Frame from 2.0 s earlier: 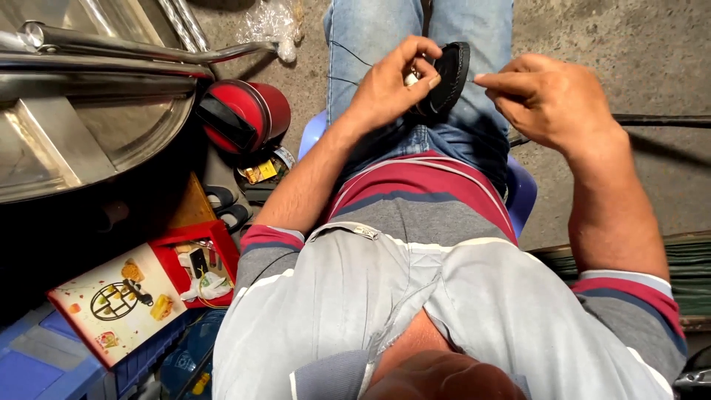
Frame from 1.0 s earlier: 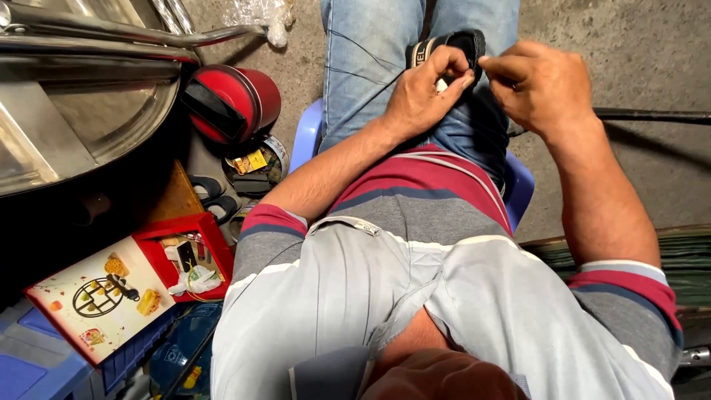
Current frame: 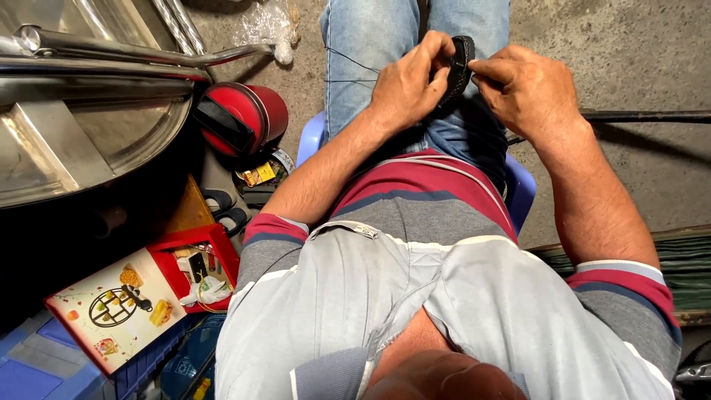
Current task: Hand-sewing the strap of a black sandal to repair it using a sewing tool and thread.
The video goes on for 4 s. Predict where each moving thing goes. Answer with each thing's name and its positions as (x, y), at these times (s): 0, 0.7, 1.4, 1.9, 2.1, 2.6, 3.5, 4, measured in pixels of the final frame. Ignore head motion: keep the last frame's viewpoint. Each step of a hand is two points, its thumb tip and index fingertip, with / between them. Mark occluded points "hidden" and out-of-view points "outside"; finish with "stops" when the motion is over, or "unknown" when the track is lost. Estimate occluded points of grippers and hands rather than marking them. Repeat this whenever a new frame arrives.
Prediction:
black sandal with lettered strap: (457, 67) (447, 83) (445, 62) (455, 80) (455, 80) (455, 81) (442, 51) (441, 57)
sewing awl: (469, 66) (509, 69) (473, 80) (499, 93) (509, 99) (514, 88) (519, 73) (491, 79)
black thread: (353, 61) (470, 72) (434, 101) (530, 89) (478, 94) (472, 88) (478, 72) (365, 41)
left hand: (442, 72)/(448, 53) (446, 77)/(471, 53) (442, 76)/(447, 39) (438, 99)/(448, 97) (440, 102)/(450, 106) (452, 108)/(457, 65) (466, 98)/(469, 51) (269, 22)/outside
right hand: (477, 76)/(474, 62) (483, 76)/(486, 71) (454, 80)/(452, 75) (675, 87)/(688, 62) (489, 97)/(492, 75) (486, 89)/(483, 88) (487, 68)/(495, 79) (507, 94)/(492, 73)

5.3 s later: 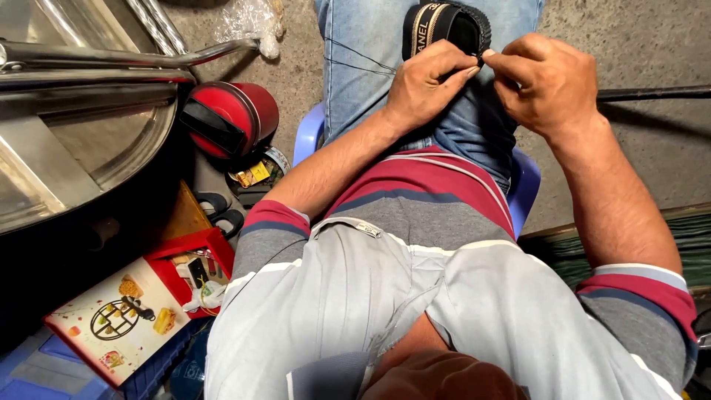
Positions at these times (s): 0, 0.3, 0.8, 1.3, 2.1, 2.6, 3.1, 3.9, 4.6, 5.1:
sewing awl: (483, 58) (483, 58) (483, 59) (483, 56) (517, 81) (480, 82) (495, 76) (518, 67) (479, 56) (485, 59)
black thread: (361, 58) (348, 49) (357, 56) (359, 59) (357, 62) (347, 64) (490, 58) (477, 66) (419, 26) (366, 39)
left hand: (475, 69)/(476, 63) (440, 77)/(438, 77) (463, 70)/(479, 35) (463, 70)/(488, 37) (447, 90)/(455, 28) (453, 85)/(461, 24) (438, 80)/(444, 78) (454, 72)/(468, 58) (378, 16)/outside (476, 73)/(476, 65)
right hand: (502, 68)/(485, 55) (500, 69)/(488, 56) (492, 71)/(488, 55) (491, 75)/(487, 55) (506, 61)/(508, 71) (454, 80)/(456, 69) outside (491, 66)/(491, 69) (508, 73)/(485, 56) (507, 78)/(491, 54)

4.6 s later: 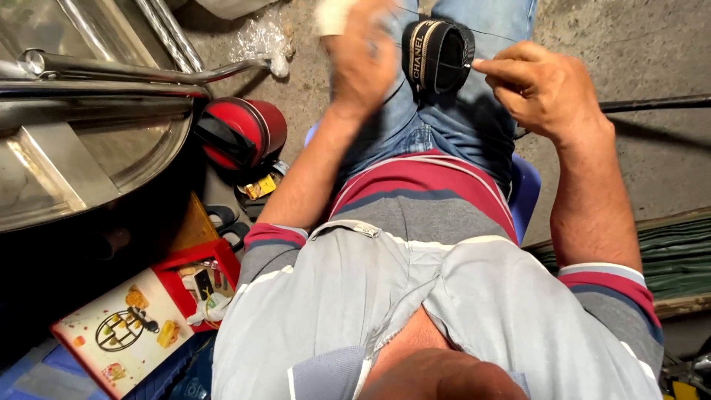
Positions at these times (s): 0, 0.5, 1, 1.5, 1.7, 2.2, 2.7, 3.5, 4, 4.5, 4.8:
black sandal with lettered strap: (438, 56) (446, 49) (445, 43) (455, 53) (448, 44) (445, 55) (444, 50) (448, 48) (448, 58) stops
sewing awl: (473, 66) (479, 69) (482, 64) (476, 67) (478, 67) (520, 63) (518, 70) (516, 59) (540, 48) (522, 55) (511, 60)
black thread: (417, 40) (369, 52) (368, 52) (354, 49) (358, 52) (499, 64) (477, 70) (483, 55) (487, 62) (479, 61) (481, 59)
left hand: (380, 33)/(372, 10) (470, 81)/(470, 74) (472, 74)/(474, 70) (448, 72)/(445, 74) (471, 68)/(483, 64) (464, 69)/(487, 50) (457, 82)/(477, 47) (453, 87)/(472, 40) (430, 58)/(441, 31) (303, 11)/outside (441, 86)/(450, 78)
right hand: (501, 80)/(478, 65) (500, 86)/(485, 65) (505, 74)/(485, 62) (493, 76)/(481, 64) (491, 76)/(480, 63) (546, 85)/(524, 62) (488, 71)/(495, 80) (501, 62)/(493, 59) (528, 39)/(530, 43) (631, 33)/(610, 13) (496, 60)/(494, 60)

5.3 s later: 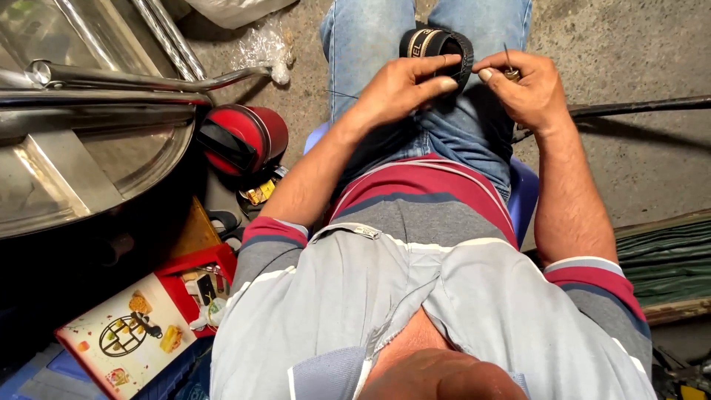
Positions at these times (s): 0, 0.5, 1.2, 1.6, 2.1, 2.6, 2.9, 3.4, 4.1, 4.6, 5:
black sandal with lettered strap: (438, 53) (445, 69) (435, 54) (438, 51) (436, 54) (436, 71) (440, 67) (437, 68) (432, 70) stops
sewing awl: (511, 72) (484, 47) (468, 70) (474, 71) (471, 73) (460, 92) (467, 87) (516, 80) (501, 93) (467, 104) (482, 96)
black thread: (469, 71) (345, 98) (356, 59) (362, 66) (359, 64) (347, 71) (351, 75) (493, 86) (355, 77) (354, 77) (478, 83)
left hand: (447, 87)/(457, 60) (434, 51)/(435, 44) (456, 80)/(452, 72) (466, 79)/(466, 76) (464, 82)/(464, 78) (425, 117)/(426, 117) (445, 87)/(451, 74) (452, 87)/(477, 69) (443, 105)/(457, 66) (438, 105)/(442, 53) (434, 92)/(439, 97)
right hand: (482, 76)/(476, 72) (488, 70)/(483, 52) (501, 80)/(472, 66) (487, 81)/(477, 63) (495, 78)/(475, 68) (479, 104)/(465, 90) (481, 97)/(471, 84) (535, 101)/(520, 74) (485, 100)/(482, 99) (450, 105)/(446, 94) unknown

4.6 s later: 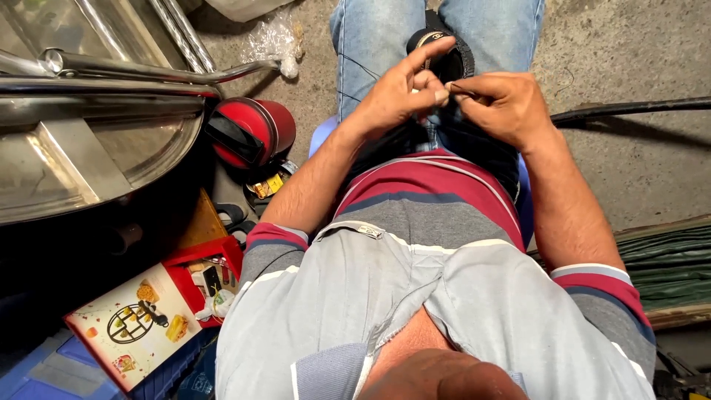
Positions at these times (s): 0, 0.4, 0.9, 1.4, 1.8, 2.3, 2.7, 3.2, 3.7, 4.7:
black sandal with lettered strap: (442, 58) (439, 55) (439, 55) (439, 55) (440, 59) (443, 28) (435, 21) (437, 38) (441, 33) (442, 28)
sewing awl: (475, 96) (492, 87) (512, 75) (533, 60) (511, 79) (509, 73) (514, 64) (471, 71) (470, 69) (473, 63)
black thread: (360, 67) (487, 73) (467, 79) (449, 81) (468, 83) (361, 98) (357, 100) (396, 65) (362, 62) (360, 67)
left hand: (446, 96)/(451, 42) (442, 82)/(447, 87) (432, 103)/(440, 111) (439, 104)/(458, 96) (448, 83)/(459, 73) (459, 87)/(459, 43) (460, 71)/(461, 62) (371, 49)/(375, 35) (459, 75)/(456, 69) (464, 76)/(466, 72)

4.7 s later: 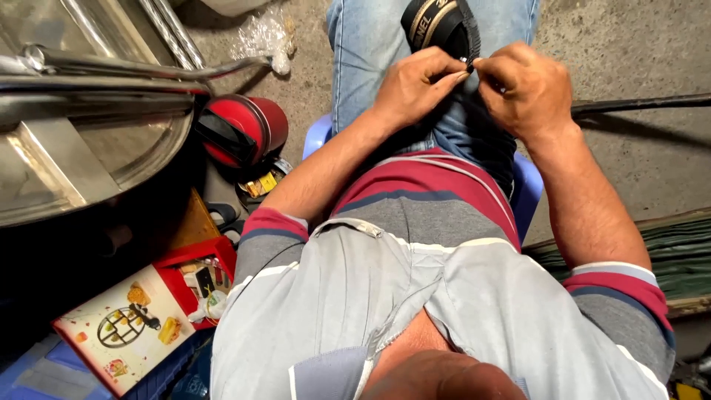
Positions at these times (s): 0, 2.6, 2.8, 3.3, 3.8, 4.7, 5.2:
sewing awl: (471, 64) (489, 69) (500, 72) (501, 83) (482, 64) (470, 72) (474, 73)
black thread: (358, 67) (523, 29) (474, 69) (462, 81) (372, 71) (364, 59) (368, 59)
left hand: (463, 77)/(464, 73) (425, 87)/(436, 86) (430, 106)/(440, 116) (443, 77)/(455, 64) outside (459, 84)/(458, 75) (466, 82)/(466, 76)
right hand: (484, 74)/(478, 66) (493, 75)/(495, 52) (482, 75)/(481, 75) (477, 84)/(473, 82) (499, 81)/(484, 62) (500, 91)/(478, 71) (498, 81)/(481, 70)

